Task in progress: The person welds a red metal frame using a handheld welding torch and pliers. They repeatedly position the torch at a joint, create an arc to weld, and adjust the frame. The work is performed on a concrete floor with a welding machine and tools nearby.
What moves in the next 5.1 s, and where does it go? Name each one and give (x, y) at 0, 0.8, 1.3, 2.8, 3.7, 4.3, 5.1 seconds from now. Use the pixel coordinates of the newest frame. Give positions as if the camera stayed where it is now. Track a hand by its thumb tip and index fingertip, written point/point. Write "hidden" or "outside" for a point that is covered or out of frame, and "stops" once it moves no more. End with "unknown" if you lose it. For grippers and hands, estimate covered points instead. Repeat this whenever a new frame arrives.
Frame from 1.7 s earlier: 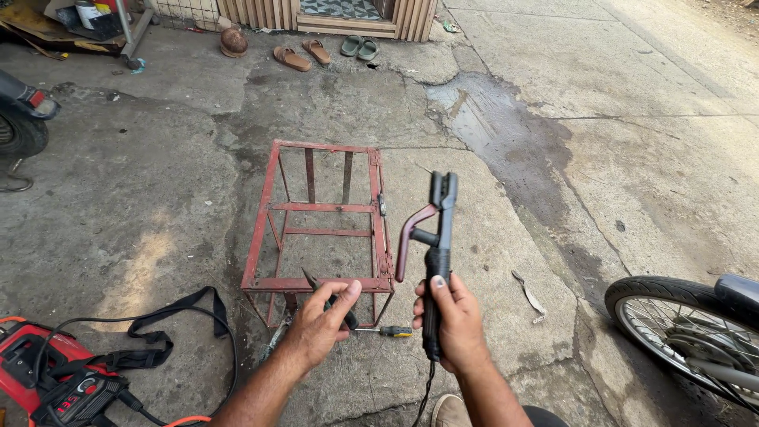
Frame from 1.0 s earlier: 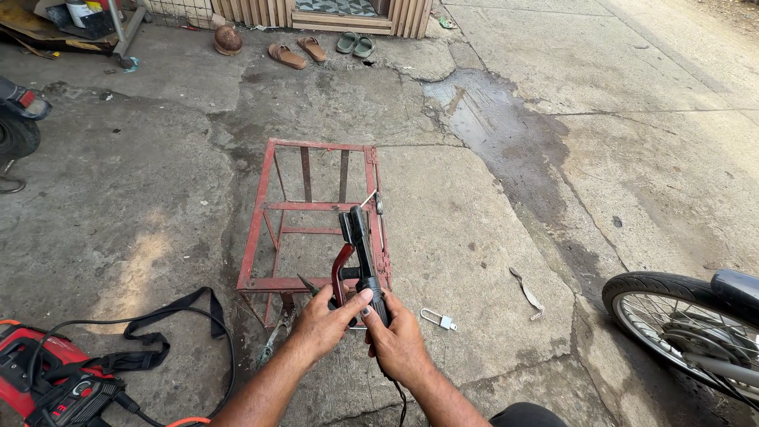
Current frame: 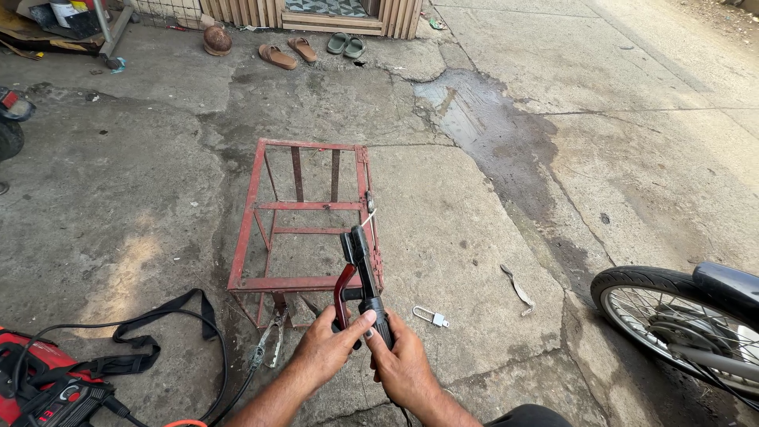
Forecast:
black electrode holder with red lever: (369, 299) (367, 280) stops
green-handled pliers: (327, 319) (322, 301) (321, 311) (319, 300) (321, 311) (321, 303) (321, 304)
left hand: (370, 313)/(355, 327) (365, 293)/(349, 305) (363, 305)/(349, 316) (362, 294)/(348, 305) (360, 303)/(347, 313) (364, 296)/(349, 307) (364, 297)/(350, 308)
right hand: (368, 330)/(371, 313) (363, 305)/(365, 298) (364, 320)/(369, 302) (361, 305)/(364, 296) (361, 318)/(365, 302) (361, 307)/(365, 297) (362, 308)/(366, 298)

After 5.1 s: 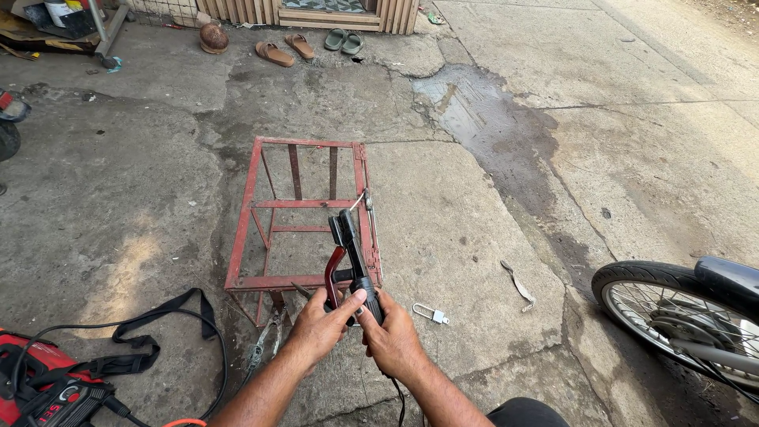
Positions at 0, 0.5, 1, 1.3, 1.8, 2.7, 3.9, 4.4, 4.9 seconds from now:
black electrode holder with red lever: (359, 280) (361, 301) (424, 263) (371, 283) (356, 285) (456, 263) (350, 286) (349, 286) (444, 264)
green-handled pliers: (317, 301) (325, 333) (330, 312) (317, 300) (309, 301) (326, 305) (310, 305) (308, 305) (317, 307)
left hand: (360, 294)/(346, 305) (358, 313)/(357, 329) (358, 301)/(355, 310) (356, 292)/(345, 297) (354, 296)/(338, 298) (350, 290)/(349, 298) (350, 296)/(340, 307) (346, 292)/(341, 309) (338, 287)/(344, 304)
right hand: (357, 305)/(362, 295) (365, 329)/(369, 313) (415, 286)/(409, 293) (365, 317)/(368, 295) (351, 316)/(354, 297) (457, 283)/(444, 281) (346, 319)/(351, 299) (349, 320)/(351, 300) (458, 267)/(430, 266)

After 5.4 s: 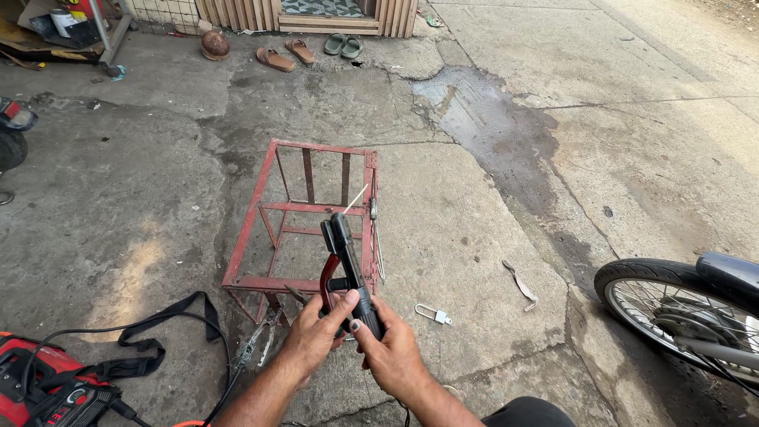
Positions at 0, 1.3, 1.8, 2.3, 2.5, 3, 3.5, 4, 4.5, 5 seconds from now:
black electrode holder with red lever: (355, 287) (353, 293) (357, 291) (482, 270) (456, 254) (351, 290) (356, 289) (357, 290) (358, 290) (364, 290)
green-handled pliers: (314, 306) (314, 311) (314, 310) (326, 310) (333, 320) (326, 340) (310, 309) (309, 307) (310, 307) (316, 308)
left hand: (348, 296)/(344, 301) (356, 302)/(345, 314) (353, 299)/(344, 309) (352, 298)/(349, 312) (362, 319)/(356, 329) (349, 350)/(342, 331) (352, 302)/(341, 304) (353, 302)/(341, 302) (353, 301)/(343, 302) (349, 295)/(345, 303)
right hand: (356, 325)/(361, 296) (350, 326)/(353, 306) (353, 322)/(354, 310) (490, 268)/(464, 261) (456, 263)/(441, 267) (354, 323)/(359, 290) (353, 324)/(358, 306) (354, 324)/(358, 306) (355, 324)/(359, 303) (359, 318)/(358, 310)

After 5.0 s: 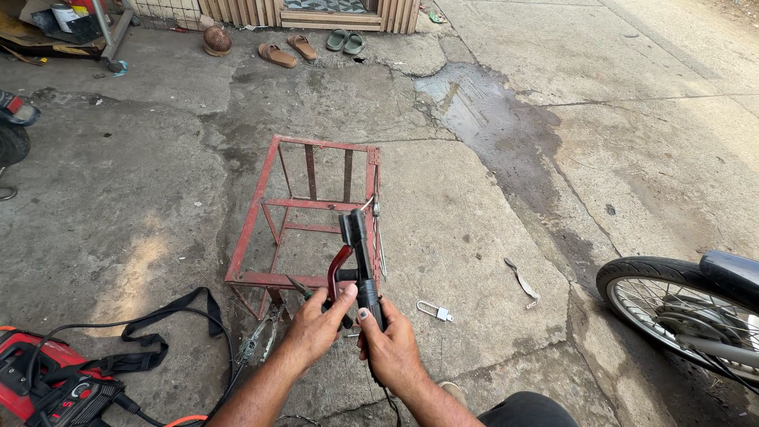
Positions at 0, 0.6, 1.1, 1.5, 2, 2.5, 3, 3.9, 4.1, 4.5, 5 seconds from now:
black electrode holder with red lever: (365, 283) (497, 269) (462, 243) (462, 244) (452, 239) (453, 235) (460, 273) (434, 302) stops
green-handled pliers: (318, 301) (325, 311) (328, 280) (326, 202) (344, 188) (348, 194) (323, 238) (388, 327) stops
left hand: (351, 289)/(346, 297) (355, 302)/(348, 319) (339, 299)/(335, 267) (316, 222)/(323, 208) (336, 203)/(336, 194) (328, 207)/(333, 198) (334, 243)/(326, 252) (428, 342)/(398, 326) stops
right hand: (361, 311)/(360, 303) (498, 271)/(486, 278) (466, 260)/(456, 265) (467, 256)/(456, 266) (458, 251)/(447, 264) (455, 248)/(444, 262) (446, 279)/(444, 287) (419, 308)/(414, 319) (420, 308)/(415, 321) (420, 310)/(416, 326) (419, 311)/(417, 327)

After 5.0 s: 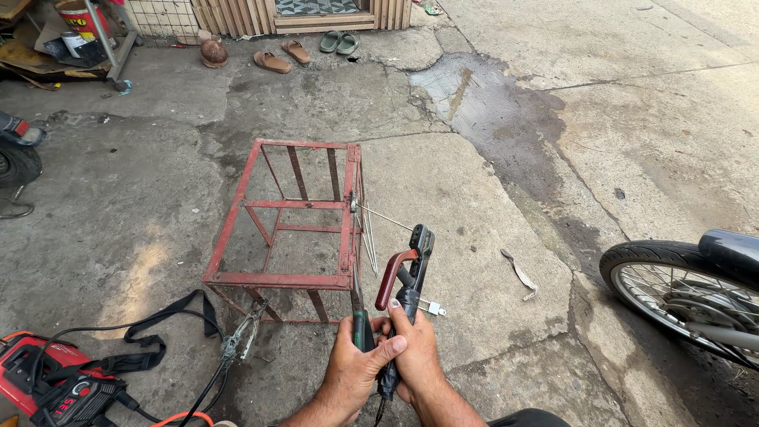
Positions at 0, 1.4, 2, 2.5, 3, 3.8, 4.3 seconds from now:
black electrode holder with red lever: (408, 297) (451, 289) (412, 296) (411, 296) (411, 297) (444, 308) (430, 293)
left hand: (400, 338)/(378, 323) (389, 327)/(372, 314) (397, 336)/(375, 316) (398, 336)/(375, 318) (398, 337)/(376, 319) (384, 328)/(374, 321) (386, 321)/(369, 305)
right hand: (395, 303)/(393, 319) (442, 291)/(431, 300) (404, 302)/(394, 318) (402, 302)/(392, 318) (403, 302)/(393, 318) (454, 292)/(435, 300) (422, 294)/(412, 304)

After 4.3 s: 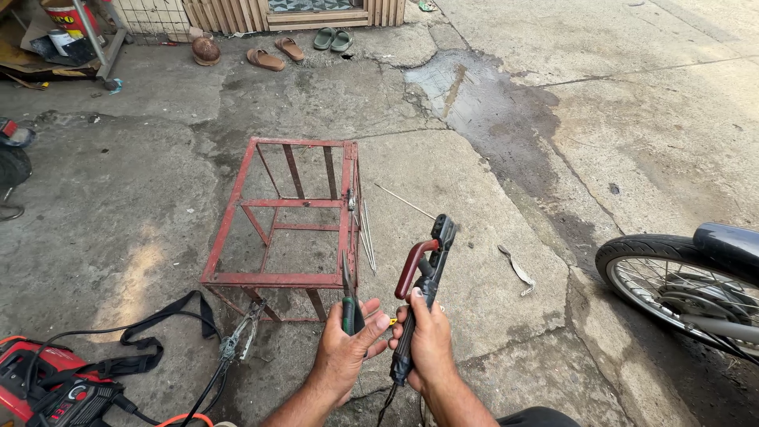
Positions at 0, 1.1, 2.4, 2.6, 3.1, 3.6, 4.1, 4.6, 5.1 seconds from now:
black electrode holder with red lever: (425, 288) (404, 295) stops
left hand: (381, 317)/(364, 302) (393, 331)/(373, 313) stops
right hand: (417, 290)/(407, 300) (397, 301)/(386, 312) stops

